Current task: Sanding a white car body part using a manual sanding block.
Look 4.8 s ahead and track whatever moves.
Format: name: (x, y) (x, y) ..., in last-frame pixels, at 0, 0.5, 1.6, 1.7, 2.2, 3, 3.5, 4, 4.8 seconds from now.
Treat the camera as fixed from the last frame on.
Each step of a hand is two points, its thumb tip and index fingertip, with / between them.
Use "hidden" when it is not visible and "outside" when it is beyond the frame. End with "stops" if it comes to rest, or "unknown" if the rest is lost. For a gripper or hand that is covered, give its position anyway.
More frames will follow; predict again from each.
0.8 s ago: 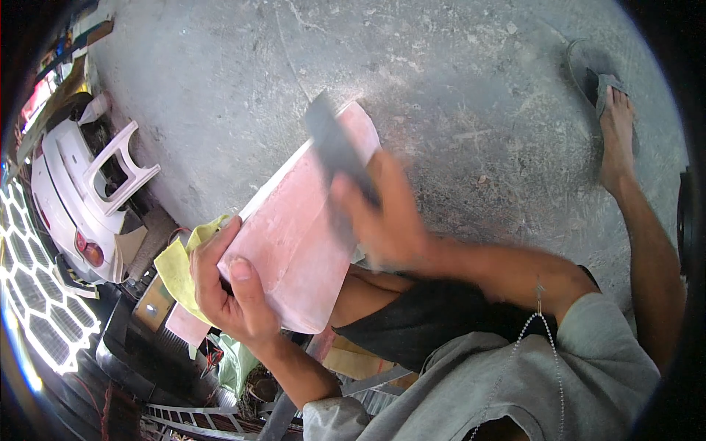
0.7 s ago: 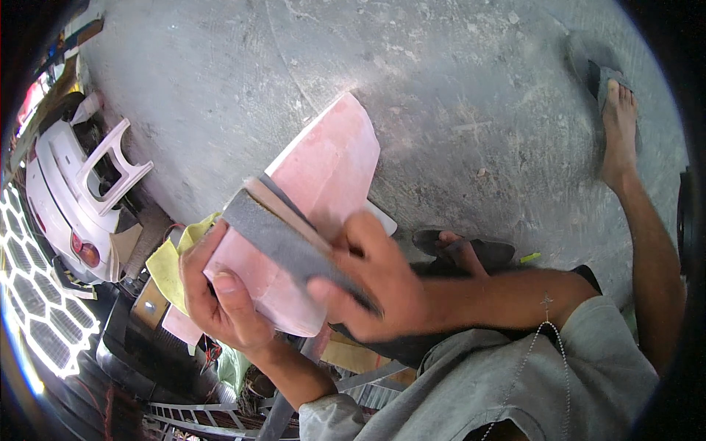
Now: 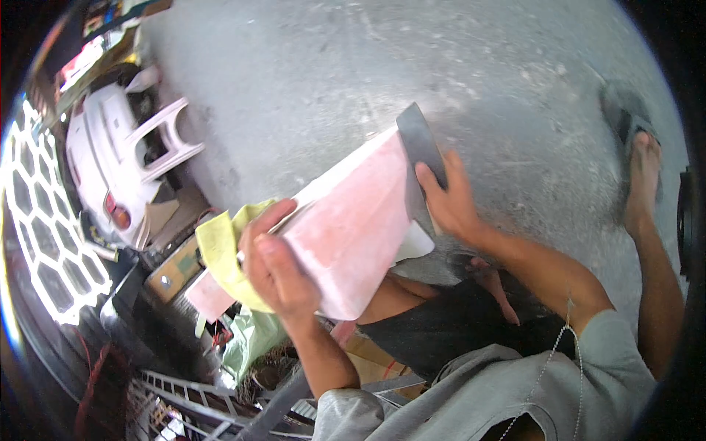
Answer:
white and pink car body part: (336, 232) (323, 242) (322, 246) (303, 252) (303, 256) (348, 291) (325, 241) (319, 259) (334, 276)
sanding block wrapped in dark sandpaper: (422, 154) (429, 235) (360, 270) (333, 259) (390, 171) (293, 245) (301, 225) (310, 200) (260, 249)
left hand: (258, 235)/(286, 207) (280, 230)/(303, 214) (288, 222)/(300, 227) (288, 224)/(301, 222) (249, 219)/(219, 201) (256, 212)/(267, 207) (245, 204)/(264, 216) (244, 204)/(262, 208) (258, 209)/(243, 202)
right hand: (412, 165)/(417, 156) (418, 247)/(422, 232) (364, 305)/(358, 279) (341, 289)/(329, 245) (417, 209)/(403, 174) (387, 232)/(329, 225) (262, 189)/(228, 148) (362, 239)/(330, 200) (359, 244)/(319, 232)

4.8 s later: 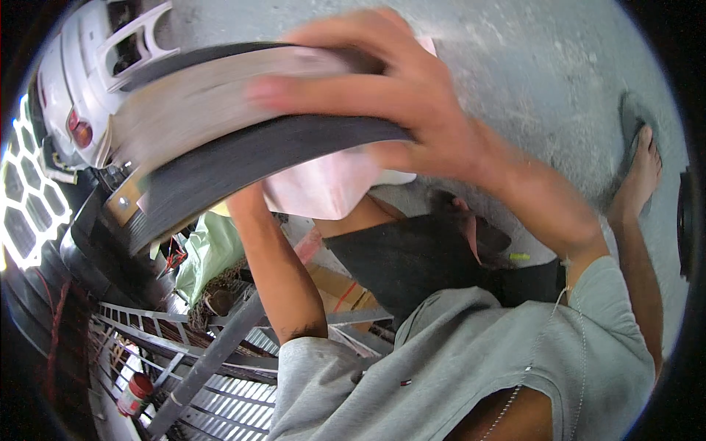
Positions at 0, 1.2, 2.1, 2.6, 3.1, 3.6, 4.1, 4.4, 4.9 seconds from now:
white and pink car body part: (314, 182) (309, 165) (321, 127) (325, 138) (315, 134) (311, 145) (315, 141) (286, 157) (266, 144)
sanding block wrapped in dark sandpaper: (243, 127) (342, 106) (462, 88) (441, 84) (380, 108) (360, 126) (447, 73) (512, 22) hidden
left hand: (240, 94)/(222, 87) (242, 92)/(244, 90) (234, 84)/(252, 95) (229, 92)/(253, 101) (228, 95)/(251, 101) (231, 98)/(251, 105) (247, 90)/(261, 101) (198, 128)/(180, 112) (218, 142)/(185, 135)
right hand: (367, 139)/(324, 112) (403, 128)/(364, 101) (456, 103)/(458, 97) (431, 122)/(439, 84) (397, 162)/(393, 123) (384, 179)/(382, 135) (444, 103)/(451, 100) (501, 48)/(508, 47) unknown

